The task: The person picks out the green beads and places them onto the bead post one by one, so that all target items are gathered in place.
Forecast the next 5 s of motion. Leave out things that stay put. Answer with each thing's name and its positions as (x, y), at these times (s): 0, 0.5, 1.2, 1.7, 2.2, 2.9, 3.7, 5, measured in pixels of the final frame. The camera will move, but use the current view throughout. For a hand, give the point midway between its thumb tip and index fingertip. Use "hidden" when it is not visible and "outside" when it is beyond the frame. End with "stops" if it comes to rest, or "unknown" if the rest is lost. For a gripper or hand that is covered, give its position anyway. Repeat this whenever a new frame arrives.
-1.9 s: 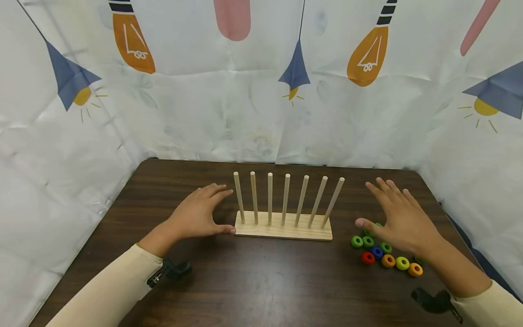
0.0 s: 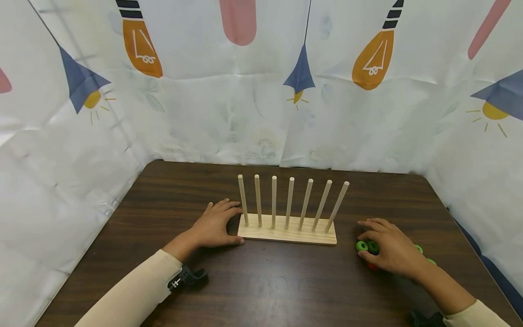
green wooden bead: (361, 246) (363, 234) (368, 213) (372, 199) (371, 187) (364, 178) (350, 176) (323, 175)
right hand: (353, 251) (355, 238) (362, 218) (365, 204) (364, 191) (356, 182) (344, 180) (315, 178)

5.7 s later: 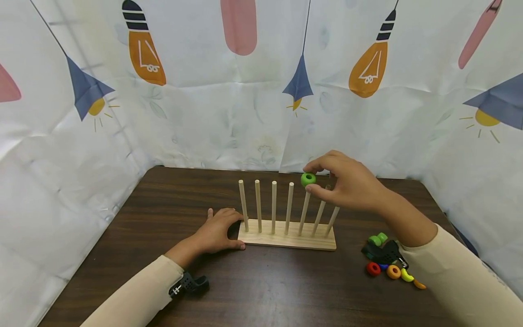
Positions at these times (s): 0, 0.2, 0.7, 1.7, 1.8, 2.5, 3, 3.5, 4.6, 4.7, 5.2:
green wooden bead: (308, 179) (304, 178) (297, 178) (278, 177) (277, 177) (265, 175) (259, 175) (249, 174) (243, 205) (247, 229) (247, 229)
right hand: (300, 182) (296, 182) (288, 182) (270, 180) (268, 180) (255, 178) (249, 178) (238, 177) (232, 181) (237, 181) (277, 177)

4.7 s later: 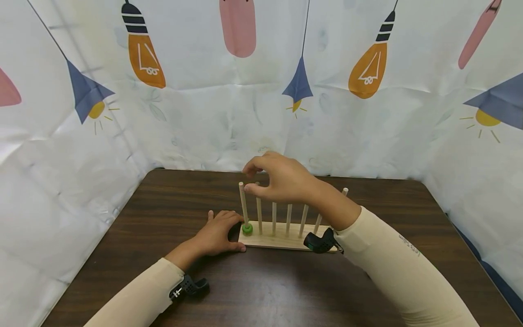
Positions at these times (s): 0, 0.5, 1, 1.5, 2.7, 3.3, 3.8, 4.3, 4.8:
right hand: (237, 183) (278, 178) (315, 171) (353, 179) (390, 229) (396, 246) (398, 252) (399, 254) (395, 252)

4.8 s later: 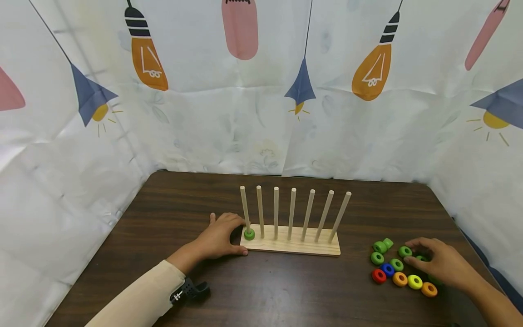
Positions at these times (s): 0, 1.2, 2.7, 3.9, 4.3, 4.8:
green wooden bead: (405, 252) (395, 225) (381, 198) (361, 186) (351, 185) (342, 185)
right hand: (400, 257) (389, 229) (375, 201) (355, 191) (346, 190) (337, 189)

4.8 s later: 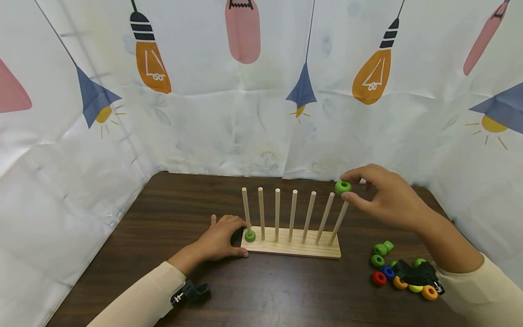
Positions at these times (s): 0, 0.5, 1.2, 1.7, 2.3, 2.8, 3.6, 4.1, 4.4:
green wooden bead: (342, 187) (331, 188) (317, 186) (305, 186) (291, 185) (278, 184) (255, 185) (247, 185) (245, 185)
right hand: (337, 191) (327, 192) (310, 189) (298, 189) (283, 188) (269, 188) (244, 189) (236, 190) (234, 189)

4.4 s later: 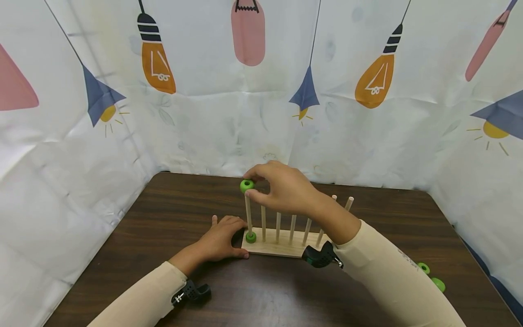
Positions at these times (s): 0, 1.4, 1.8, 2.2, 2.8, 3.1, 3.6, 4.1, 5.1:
green wooden bead: (247, 186) (250, 233) stops
right hand: (237, 190) (304, 187) (336, 191) (358, 203) (375, 228) (380, 240) (400, 253) (416, 264) (416, 271)

